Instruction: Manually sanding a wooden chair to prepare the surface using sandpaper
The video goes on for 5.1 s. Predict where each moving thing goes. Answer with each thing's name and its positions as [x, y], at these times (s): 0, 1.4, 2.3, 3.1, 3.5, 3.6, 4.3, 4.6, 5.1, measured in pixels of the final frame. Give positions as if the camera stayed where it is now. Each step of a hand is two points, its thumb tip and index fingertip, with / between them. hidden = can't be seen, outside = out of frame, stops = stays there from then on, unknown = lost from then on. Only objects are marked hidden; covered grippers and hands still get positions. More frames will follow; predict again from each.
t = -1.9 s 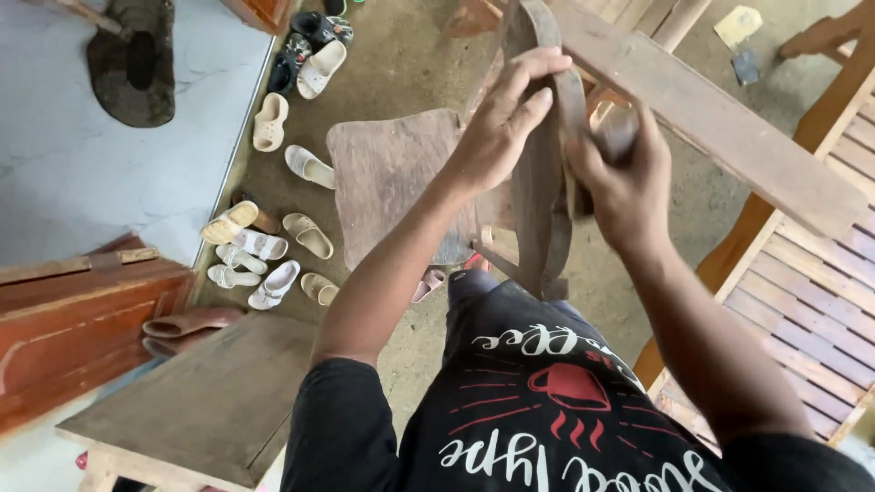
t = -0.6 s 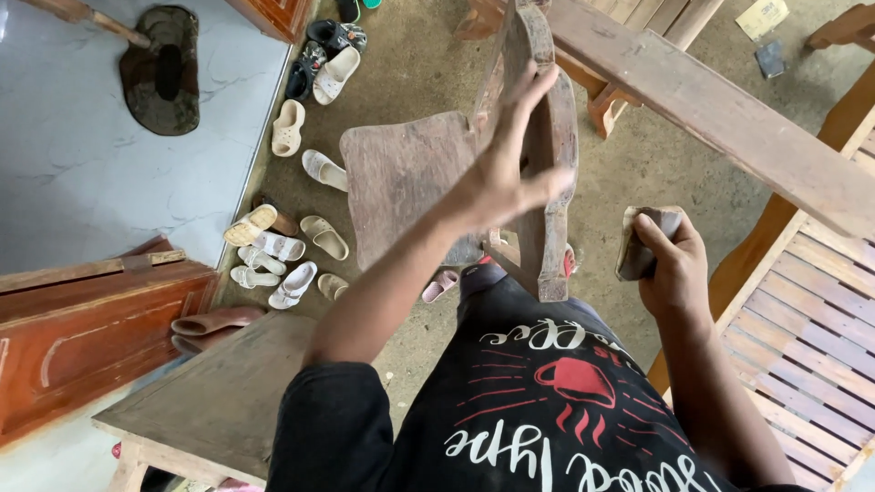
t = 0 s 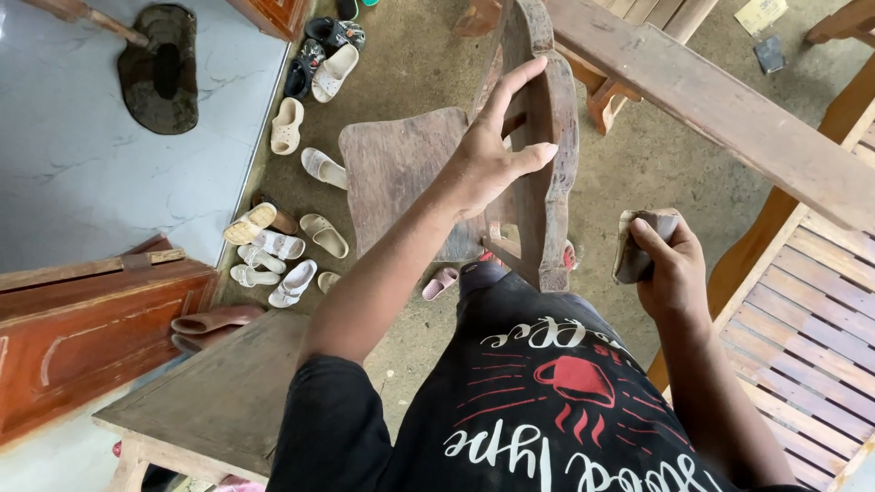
folded dark brown sandpaper: [643, 245] [614, 168] [626, 240] [633, 252] [639, 248] [641, 248] [601, 248] [599, 227] [599, 218]
left hand: [551, 147]/[544, 62] [533, 122]/[538, 76] [564, 258]/[527, 179] [558, 253]/[541, 204] [554, 245]/[540, 205] [551, 244]/[539, 206] [584, 283]/[528, 223] [567, 280]/[523, 219] [567, 277]/[522, 211]
right hand: [638, 222]/[646, 228] [582, 161]/[610, 164] [630, 228]/[637, 238] [630, 245]/[630, 244] [637, 240]/[635, 236] [640, 239]/[638, 236] [575, 242]/[592, 234] [565, 226]/[581, 219] [556, 208]/[574, 215]

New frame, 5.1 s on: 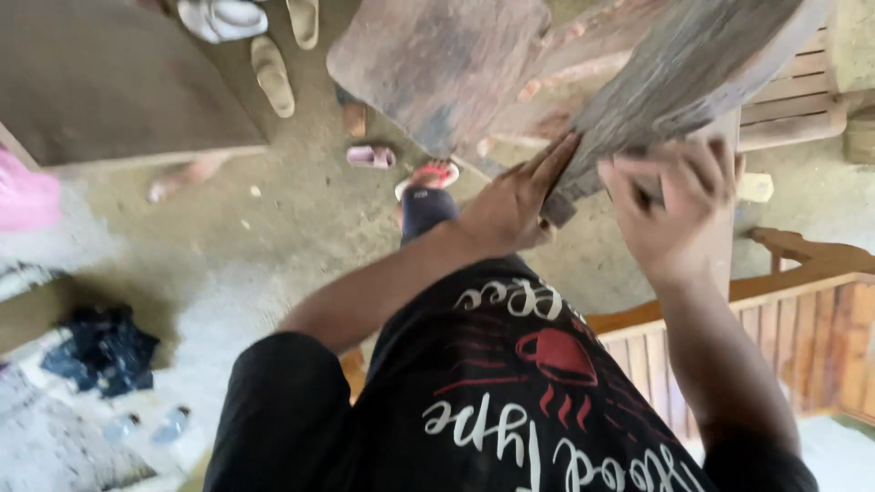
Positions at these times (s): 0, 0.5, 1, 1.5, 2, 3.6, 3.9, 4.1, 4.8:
folded dark brown sandpaper: [643, 189] [798, 146] [665, 188] [648, 157] [734, 111] hidden hidden hidden hidden
left hand: [538, 221]/[574, 124] [552, 215]/[569, 129] [562, 230]/[570, 127] [592, 166]/[599, 101] [577, 140]/[608, 101] [530, 113]/[498, 97] [556, 150]/[574, 123] [626, 86]/[671, 22] [589, 135]/[615, 102]
right hand: [616, 147]/[627, 167] [795, 116]/[819, 117] [667, 173]/[658, 184] [632, 146]/[643, 138] [699, 85]/[740, 82] outside unknown

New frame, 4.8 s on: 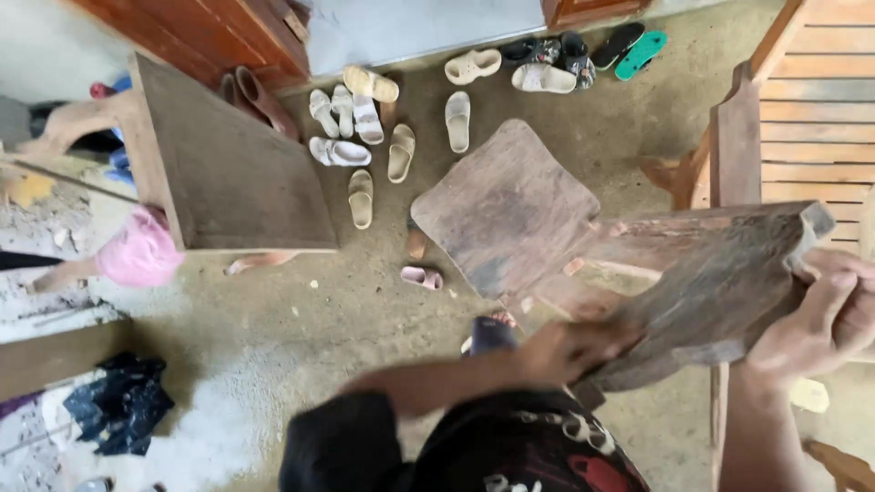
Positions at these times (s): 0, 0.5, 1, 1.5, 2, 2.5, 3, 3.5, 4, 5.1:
folded dark brown sandpaper: hidden [814, 283] [830, 262] [773, 272] [732, 280] [766, 318] [738, 283] [841, 240] [830, 209] outside
left hand: [620, 353]/[643, 333] [690, 301]/[724, 293] [685, 414]/[670, 318] [623, 416]/[592, 357] [621, 403]/[600, 349] [668, 356]/[670, 312] [709, 357]/[688, 325] [714, 360]/[666, 346] [744, 367]/[683, 345] [747, 264]/[742, 256]
right hand: [850, 273]/[817, 265] [851, 288]/[833, 276] [804, 289]/[804, 293] [617, 363]/[639, 370] [683, 286]/[699, 283] [785, 356]/[765, 325] [756, 307]/[745, 296] [871, 270]/[812, 259] [830, 236]/[825, 212] outside/[871, 195]

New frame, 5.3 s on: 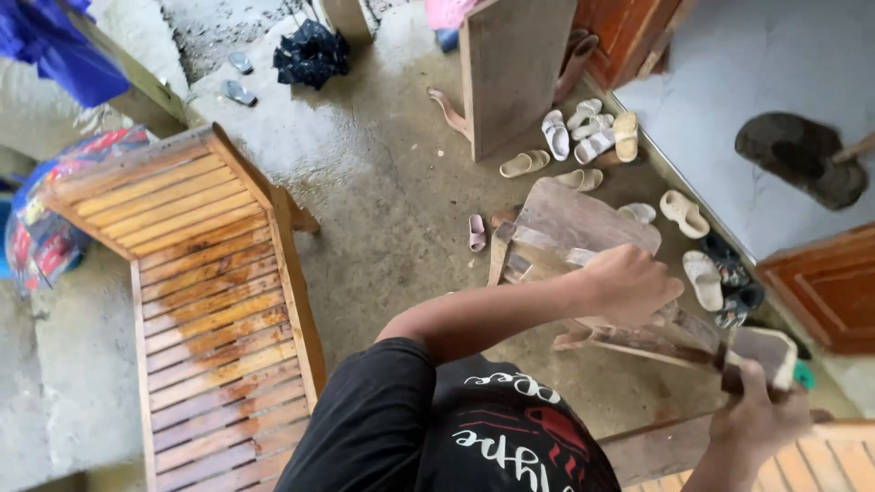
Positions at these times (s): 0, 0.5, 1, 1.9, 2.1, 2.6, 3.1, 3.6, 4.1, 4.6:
folded dark brown sandpaper: [759, 362] [753, 397] [731, 367] [738, 401] [779, 415] [692, 332] [679, 326] [689, 331] [629, 294] [667, 322]
left hand: [657, 300]/[645, 297] [647, 318]/[648, 285] [634, 328]/[645, 300] [659, 323]/[651, 294] [612, 301]/[625, 278] [598, 298]/[610, 278] [598, 300]/[612, 280] [603, 296]/[607, 275] [597, 307]/[609, 282] [608, 310]/[614, 281]
right hand: [755, 361]/[773, 371] [744, 370]/[744, 378] [719, 353]/[732, 375] [744, 387]/[748, 409] [765, 398]/[784, 400] [689, 346]/[675, 327] [690, 346]/[668, 328] [700, 343]/[684, 331] [638, 342]/[634, 303] [664, 331]/[657, 309]

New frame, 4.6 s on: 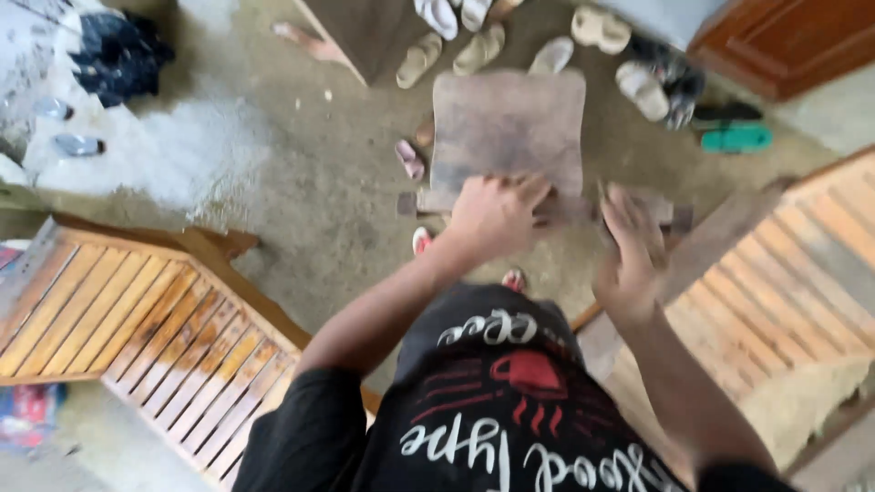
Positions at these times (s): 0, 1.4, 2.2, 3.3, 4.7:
folded dark brown sandpaper: [611, 219] [679, 171] stops
left hand: [550, 227]/[542, 196] [548, 179]/[556, 184] [559, 208]/[553, 210] [577, 191]/[572, 197] [563, 169]/[578, 172]
right hand: [611, 231]/[595, 209] [699, 179]/[690, 192] [696, 177]/[687, 167] stops

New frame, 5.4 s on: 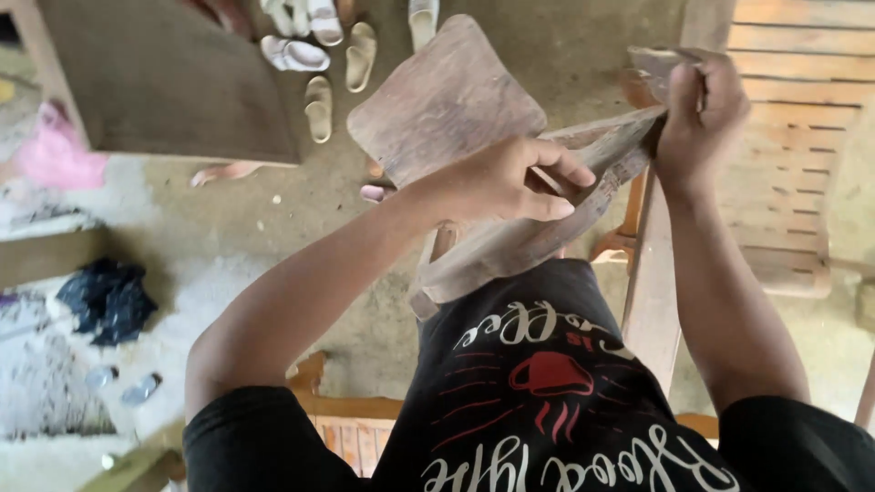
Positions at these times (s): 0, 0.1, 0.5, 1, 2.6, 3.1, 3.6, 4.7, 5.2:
folded dark brown sandpaper: [664, 74] [714, 97] [678, 209] [542, 253] [756, 178] [672, 255] hidden [480, 318] [447, 297]
left hand: [567, 210]/[589, 191] [570, 208]/[592, 188] [587, 197]/[594, 185] [531, 212]/[553, 194] [429, 281]/[466, 249] [436, 301]/[445, 270] [435, 308]/[455, 269] [441, 332]/[442, 262] [463, 313]/[468, 250]
right hand: [691, 73]/[676, 70] [740, 94]/[731, 90] [714, 211]/[707, 246] [505, 288]/[492, 280] [769, 182]/[759, 191] [666, 259]/[674, 256] unknown

